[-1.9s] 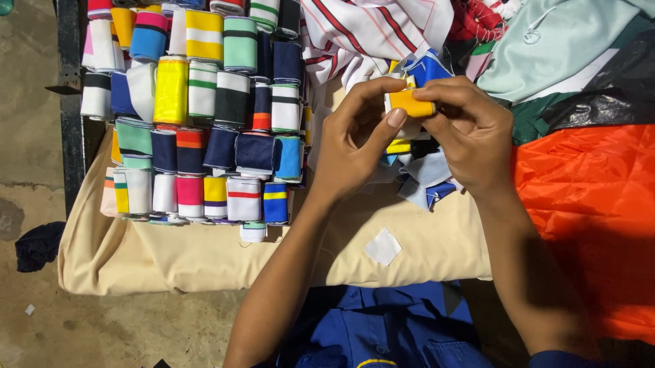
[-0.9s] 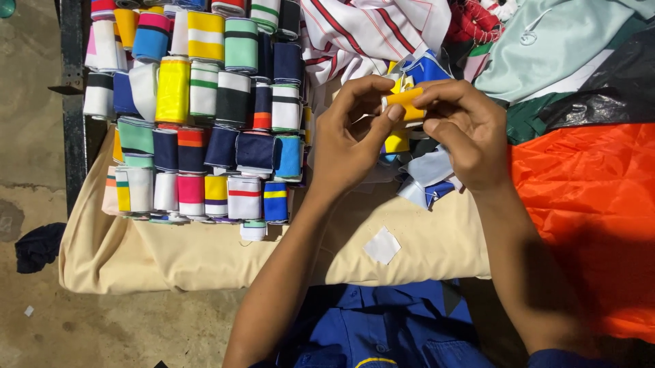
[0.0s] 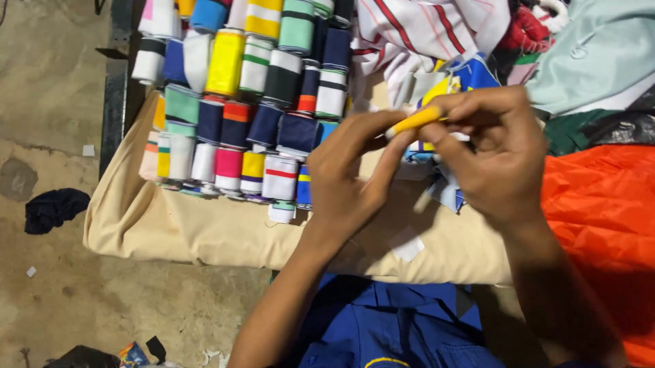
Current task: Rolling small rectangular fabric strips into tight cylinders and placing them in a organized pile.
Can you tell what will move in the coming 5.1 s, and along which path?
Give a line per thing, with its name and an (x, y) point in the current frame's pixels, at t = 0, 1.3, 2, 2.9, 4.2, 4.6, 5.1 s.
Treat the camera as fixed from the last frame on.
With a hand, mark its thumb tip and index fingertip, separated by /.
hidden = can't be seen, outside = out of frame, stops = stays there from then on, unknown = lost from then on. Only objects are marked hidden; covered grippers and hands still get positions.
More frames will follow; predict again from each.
orange-yellow fabric roll with white edge: (413, 122) (202, 159) stops
yellow, purple and white fabric strip: (438, 92) (438, 92) (463, 129) (459, 128) (451, 109) (448, 118) (444, 110)
left hand: (409, 135)/(405, 118) (270, 224)/(276, 201) (464, 153)/(464, 124) (456, 129)/(438, 92) (453, 83)/(460, 68) (457, 89)/(457, 73) (450, 95)/(449, 83)
right hand: (426, 130)/(459, 110) (373, 131)/(376, 127) (475, 139)/(472, 139) (493, 72)/(474, 113) (473, 95)/(471, 82) (488, 96)/(474, 86) (465, 92)/(463, 81)

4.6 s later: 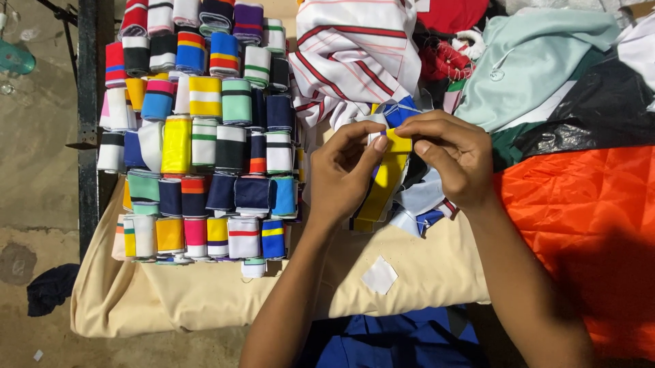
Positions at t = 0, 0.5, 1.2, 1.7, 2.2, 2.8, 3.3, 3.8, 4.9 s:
yellow, purple and white fabric strip: (389, 158) (384, 150) (387, 149) (394, 145) (390, 147) (382, 157) (388, 143) stops
left hand: (383, 138)/(382, 123) (380, 143)/(377, 132) (349, 132)/(368, 112) (395, 164)/(394, 155) (383, 146)/(380, 131) (357, 139)/(375, 121) (380, 145)/(378, 127) (382, 147)/(374, 119) (354, 133)/(374, 121)
right hand: (414, 138)/(401, 131) (397, 134)/(393, 125) (415, 136)/(407, 131) (418, 128)/(419, 121) (399, 141)/(407, 111) (412, 141)/(403, 136) (406, 138)/(403, 124) (400, 146)/(400, 135) (408, 141)/(404, 131)

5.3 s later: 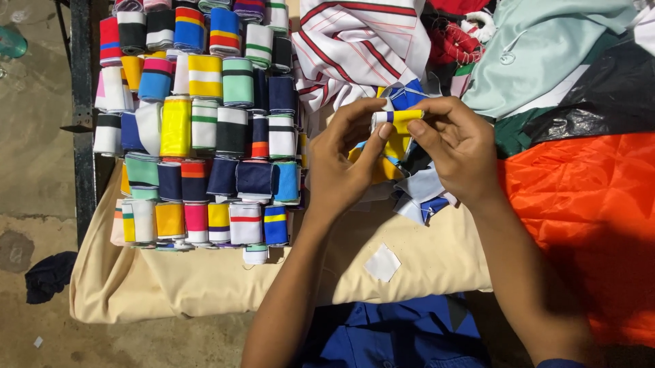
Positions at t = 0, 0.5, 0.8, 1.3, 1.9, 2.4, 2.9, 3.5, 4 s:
yellow, purple and white fabric strip: (397, 123) (400, 121) (400, 121) (398, 119) (394, 126) (397, 122) (334, 171) (182, 228) (181, 220)
left hand: (385, 125)/(381, 99) (388, 128)/(387, 109) (385, 127)/(387, 101) (390, 129)/(388, 108) (386, 126)/(378, 99) (391, 127)/(386, 103) (325, 191)/(310, 181) (183, 263)/(160, 251) (193, 250)/(180, 231)
right hand: (416, 121)/(413, 106) (415, 123)/(415, 108) (410, 126)/(408, 113) (411, 123)/(408, 105) (414, 130)/(404, 117) (406, 127)/(411, 99) (353, 176)/(371, 152) (192, 224)/(182, 210) (193, 217)/(189, 218)

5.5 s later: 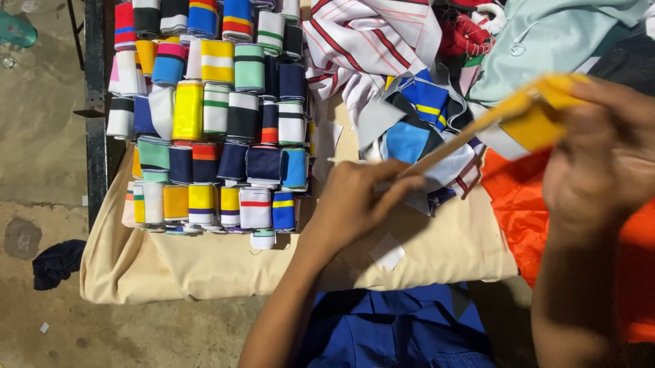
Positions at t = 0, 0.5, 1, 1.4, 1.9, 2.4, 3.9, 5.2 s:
orange and cream fabric strip: (507, 121) (459, 209) (440, 132) (416, 124) (406, 122) (405, 120) (409, 130) (406, 128)
left hand: (420, 184)/(421, 175) (493, 247)/(524, 242) (435, 151)/(435, 86) (432, 130)/(423, 90) (403, 118)/(407, 115) (402, 118)/(404, 111) (392, 116)/(401, 103) (378, 111)/(395, 103)
right hand: (585, 103)/(587, 91) (486, 135)/(474, 118) (456, 133)/(456, 101) (427, 101)/(430, 91) (422, 105)/(419, 110) (410, 123)/(411, 112) (416, 123)/(416, 111) (424, 120)/(417, 119)

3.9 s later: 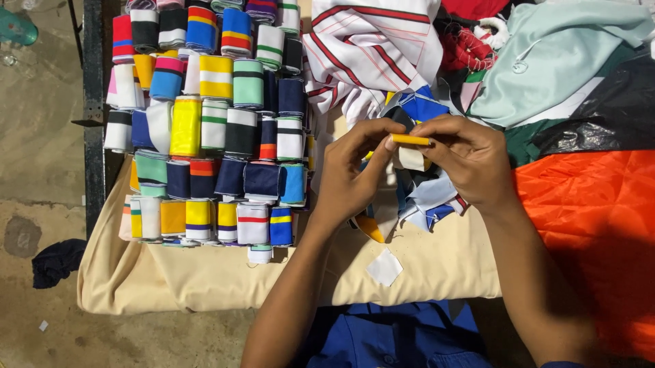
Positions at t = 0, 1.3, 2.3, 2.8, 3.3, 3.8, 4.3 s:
orange and cream fabric strip: (410, 146) (406, 145) (409, 140) stops
left hand: (393, 139)/(403, 126) (379, 134)/(397, 125) (393, 137)/(401, 124) (397, 137)/(392, 108) (401, 143)/(398, 126) (400, 143)/(390, 109) (401, 141)/(400, 120)

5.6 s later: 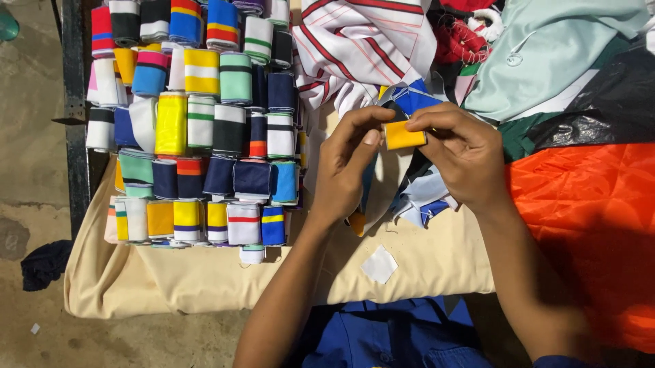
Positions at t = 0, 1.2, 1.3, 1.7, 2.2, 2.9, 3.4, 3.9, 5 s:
left hand: (373, 127)/(389, 107) (389, 130)/(386, 101) (387, 129)/(386, 102) (390, 132)/(392, 113) (387, 127)/(379, 101) (385, 131)/(393, 110) (395, 138)/(391, 95) (386, 131)/(389, 113) (390, 137)/(384, 119)
right hand: (415, 132)/(412, 123) (419, 138)/(404, 124) (416, 134)/(409, 107) (414, 131)/(418, 113) (419, 139)/(419, 101) (423, 130)/(419, 124) (410, 137)/(409, 118) (419, 134)/(422, 119) (407, 138)/(410, 120)

